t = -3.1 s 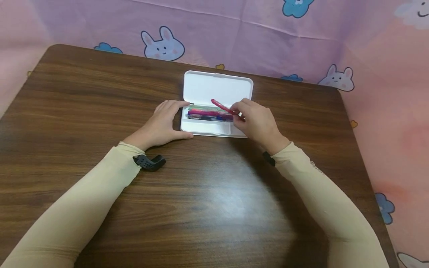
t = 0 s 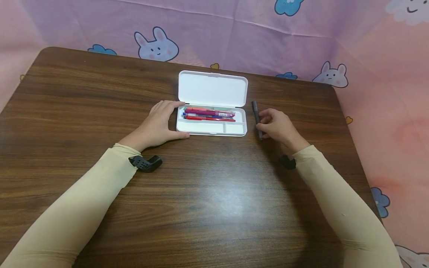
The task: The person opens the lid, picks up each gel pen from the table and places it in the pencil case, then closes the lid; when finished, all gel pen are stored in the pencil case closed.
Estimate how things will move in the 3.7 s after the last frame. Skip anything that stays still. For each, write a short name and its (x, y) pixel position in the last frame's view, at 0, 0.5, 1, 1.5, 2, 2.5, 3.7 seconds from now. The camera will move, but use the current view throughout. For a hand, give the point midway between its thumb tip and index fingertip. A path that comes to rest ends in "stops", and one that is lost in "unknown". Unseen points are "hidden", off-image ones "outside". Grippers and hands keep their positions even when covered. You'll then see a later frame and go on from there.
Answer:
dark gray gel pen: (257, 121) (260, 121) (264, 122) (228, 107) (204, 114) (208, 113) hidden
white pencil case with hinged lid: (212, 104) (212, 104) (212, 104) (212, 104) (212, 104) (212, 104) (213, 119)
right hand: (251, 121) (255, 124) (262, 128) (232, 115) (207, 116) (215, 113) (240, 116)

